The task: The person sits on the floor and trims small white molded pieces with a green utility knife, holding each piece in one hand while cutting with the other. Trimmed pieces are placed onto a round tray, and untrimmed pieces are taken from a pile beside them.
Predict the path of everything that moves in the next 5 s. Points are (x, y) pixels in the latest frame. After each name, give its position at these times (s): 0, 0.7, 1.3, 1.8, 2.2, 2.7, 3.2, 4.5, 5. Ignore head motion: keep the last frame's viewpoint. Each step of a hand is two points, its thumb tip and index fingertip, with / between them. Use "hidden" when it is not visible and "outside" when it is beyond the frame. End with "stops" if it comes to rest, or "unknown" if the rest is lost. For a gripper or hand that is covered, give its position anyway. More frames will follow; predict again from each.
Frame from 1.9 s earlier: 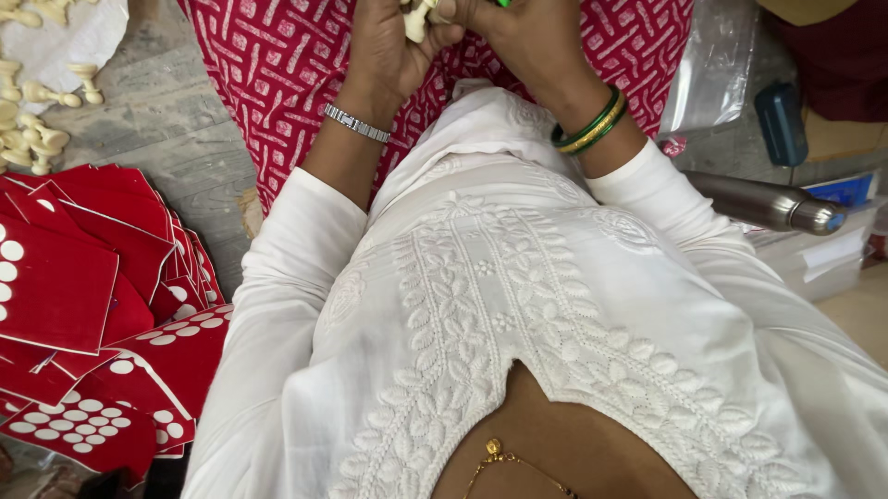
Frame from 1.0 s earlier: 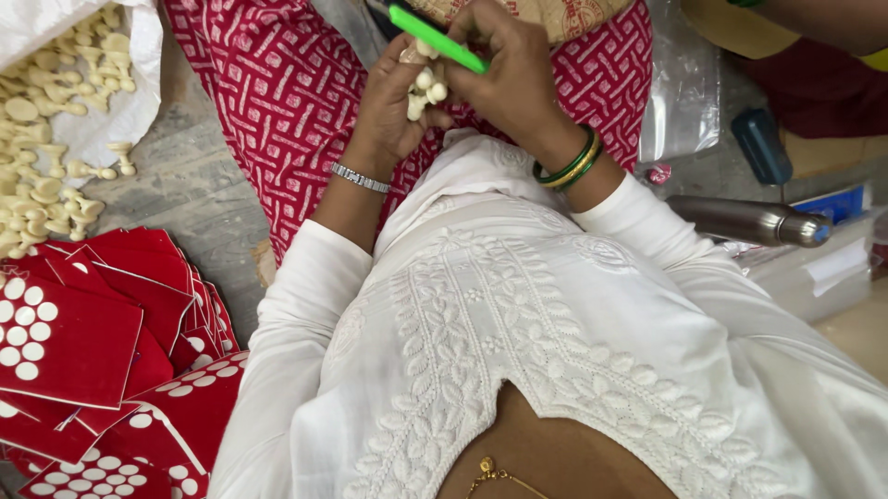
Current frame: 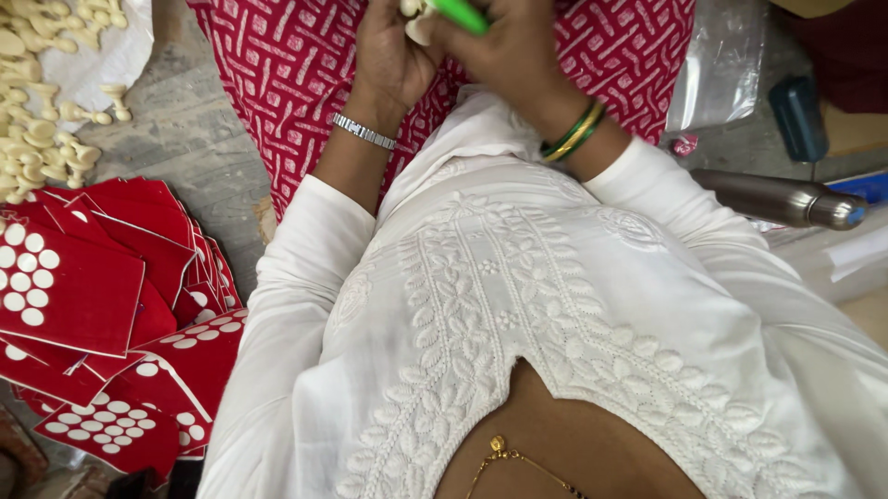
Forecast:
handful of white molded pieces: (418, 21) (442, 14) (424, 4) (423, 10) (416, 7) (417, 5) (415, 7) (426, 16) (432, 18)

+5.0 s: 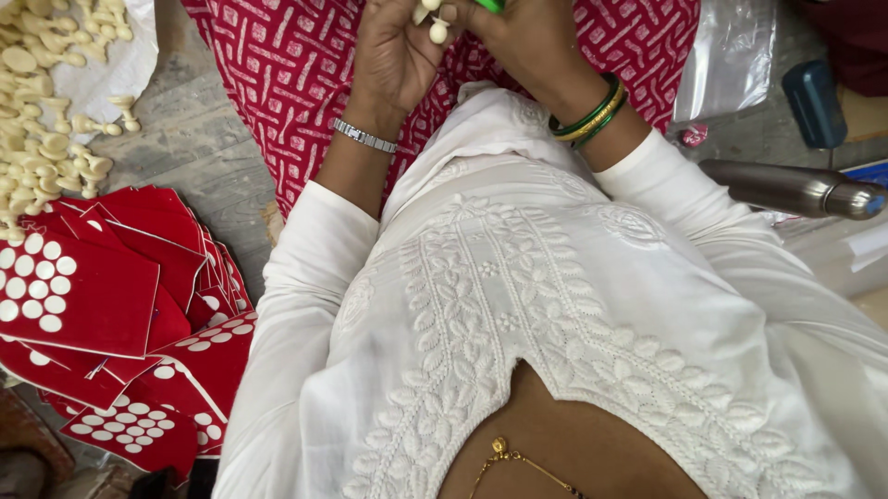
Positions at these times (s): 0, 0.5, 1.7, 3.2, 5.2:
handful of white molded pieces: (431, 17) (445, 40) (407, 1) outside (419, 32)
left hand: outside outside/(462, 0) outside outside outside

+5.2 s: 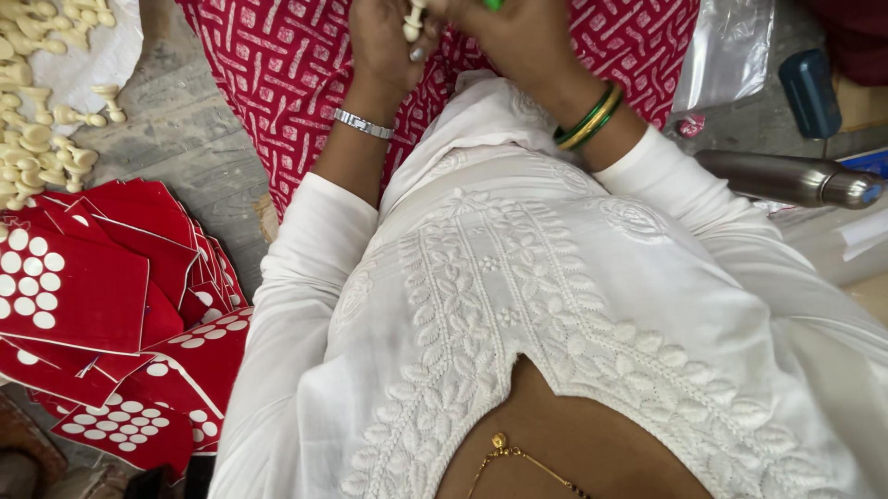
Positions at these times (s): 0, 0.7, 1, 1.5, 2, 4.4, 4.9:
handful of white molded pieces: (413, 19) outside outside outside outside outside outside

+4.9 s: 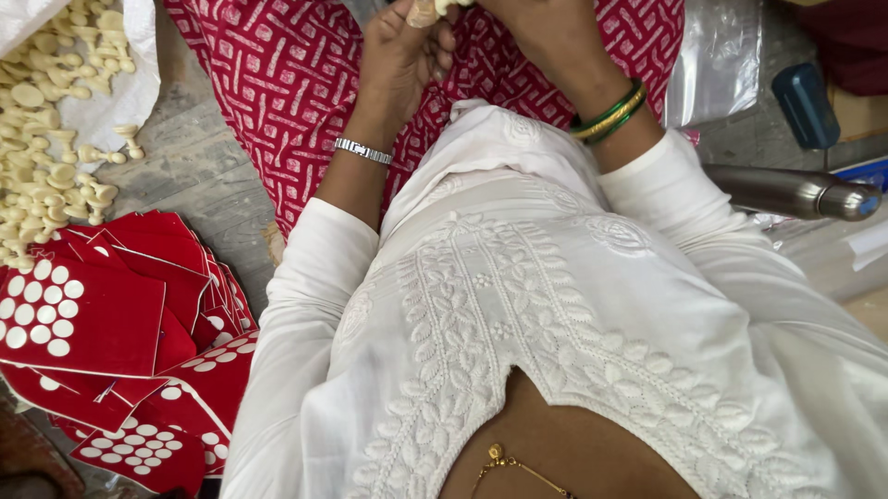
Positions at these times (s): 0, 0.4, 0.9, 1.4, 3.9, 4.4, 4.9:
green utility knife: hidden hidden (487, 10) (479, 12) outside outside outside
left hand: (431, 2)/(449, 13) (432, 11)/(440, 7) (413, 0)/(423, 8) (417, 10)/(422, 9) unknown

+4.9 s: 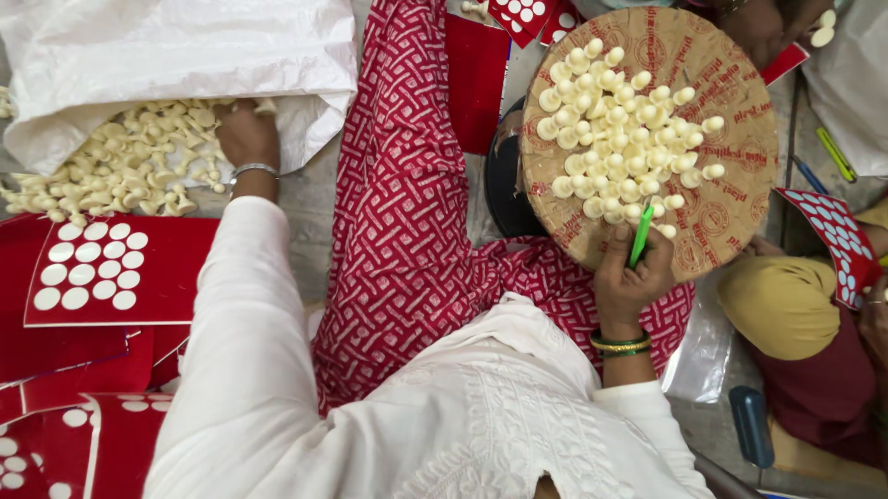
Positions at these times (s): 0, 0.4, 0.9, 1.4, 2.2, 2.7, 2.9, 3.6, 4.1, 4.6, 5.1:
green utility knife: (641, 236) (631, 220) (553, 220) (544, 234) (543, 269) (582, 274) (588, 270) (562, 244) (556, 242) (563, 242) (566, 241)
handful of white molded pieces: hidden (163, 131) (455, 216) (496, 262) (499, 279) (508, 283) (509, 269) (496, 230) stops
left hand: (263, 107)/(250, 97) (117, 101)/(142, 100) (442, 183)/(458, 182) (503, 234)/(511, 232) (524, 253)/(531, 252) (533, 291)/(539, 273) (530, 262)/(538, 252) (514, 213)/(510, 217) (511, 213)/(507, 216) (518, 209)/(511, 212) (520, 212)/(515, 215)
right hand: (620, 229)/(633, 228) (612, 217)/(625, 220) (534, 239)/(545, 206) (516, 257)/(517, 245) (527, 271)/(535, 263) (550, 273)/(551, 274) (563, 255)/(564, 265) (565, 260)/(565, 238) (562, 255)/(556, 253) (569, 257)/(567, 258) (572, 255)/(583, 273)

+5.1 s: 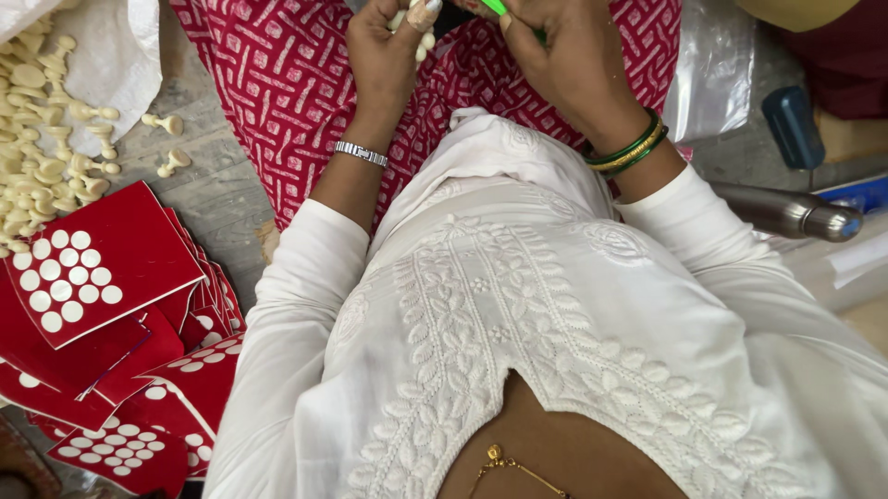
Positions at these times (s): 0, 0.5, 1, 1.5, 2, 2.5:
green utility knife: (494, 6) (452, 17) (474, 19) (498, 21) (522, 23) (498, 4)
handful of white molded pieces: (418, 33) (438, 71) (426, 54) (430, 63) (439, 84) (417, 54)
left hand: outside/(430, 8) (451, 31)/(455, 39) (411, 9)/(437, 21) (420, 23)/(434, 25) (442, 28)/(462, 37) (417, 1)/(429, 4)
right hand: (508, 21)/(531, 37) (466, 32)/outside unknown

